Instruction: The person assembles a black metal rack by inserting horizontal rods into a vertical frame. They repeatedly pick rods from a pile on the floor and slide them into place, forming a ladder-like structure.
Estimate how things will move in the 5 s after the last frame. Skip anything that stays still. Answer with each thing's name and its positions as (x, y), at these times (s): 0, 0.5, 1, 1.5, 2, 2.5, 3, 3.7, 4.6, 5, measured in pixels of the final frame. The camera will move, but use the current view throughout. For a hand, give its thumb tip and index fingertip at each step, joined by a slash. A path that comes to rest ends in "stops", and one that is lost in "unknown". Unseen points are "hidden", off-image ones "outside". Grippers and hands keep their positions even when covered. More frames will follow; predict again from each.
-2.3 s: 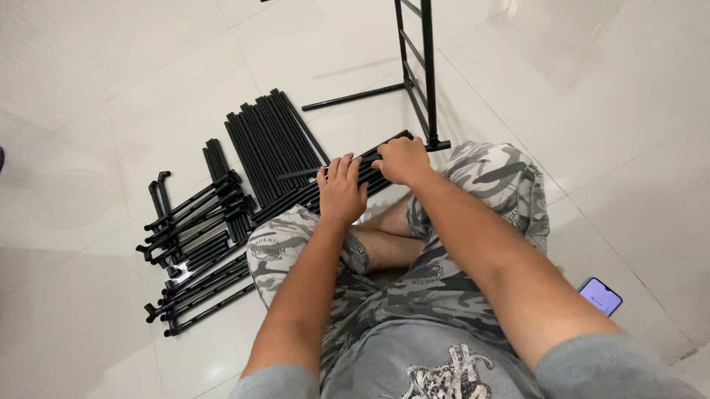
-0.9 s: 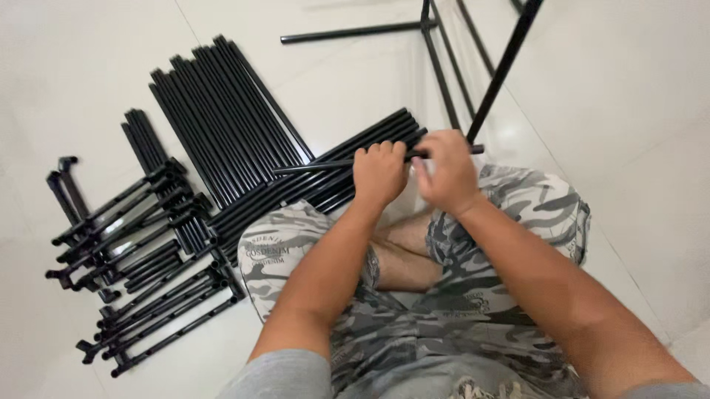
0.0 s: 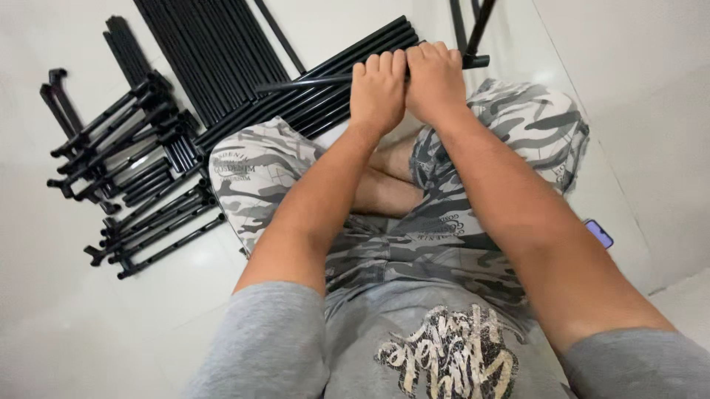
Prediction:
black ladder-like rack frame: (475, 24) (479, 14) (482, 4) outside outside outside outside outside outside outside
black metal rod: (357, 76) (348, 70) (339, 64) (357, 61) (355, 74) (354, 74) (346, 76) (342, 77) outside (327, 26)

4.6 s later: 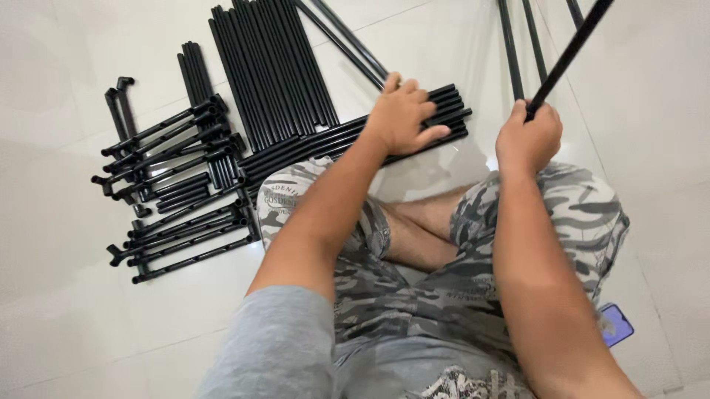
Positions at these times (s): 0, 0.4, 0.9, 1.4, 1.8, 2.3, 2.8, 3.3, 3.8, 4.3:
black ladder-like rack frame: (544, 50) (553, 49) (551, 47) (552, 46) (561, 43) (565, 37) (559, 43) (564, 43) stops
black metal rod: (361, 47) (392, 75) (384, 61) (392, 65) (403, 102) (393, 111) (404, 112) (387, 114) stops
left hand: (448, 131)/(424, 114) (459, 135)/(442, 122) (436, 107)/(423, 108) (444, 107)/(432, 115) (459, 137)/(444, 144) (448, 140)/(432, 151) (450, 150)/(435, 160) (439, 141)/(425, 155) stops
right hand: (521, 102)/(526, 107) (511, 112)/(520, 112) (505, 117)/(513, 114) (510, 113)/(517, 109) (512, 117)/(521, 115) (516, 121)/(523, 116) stops

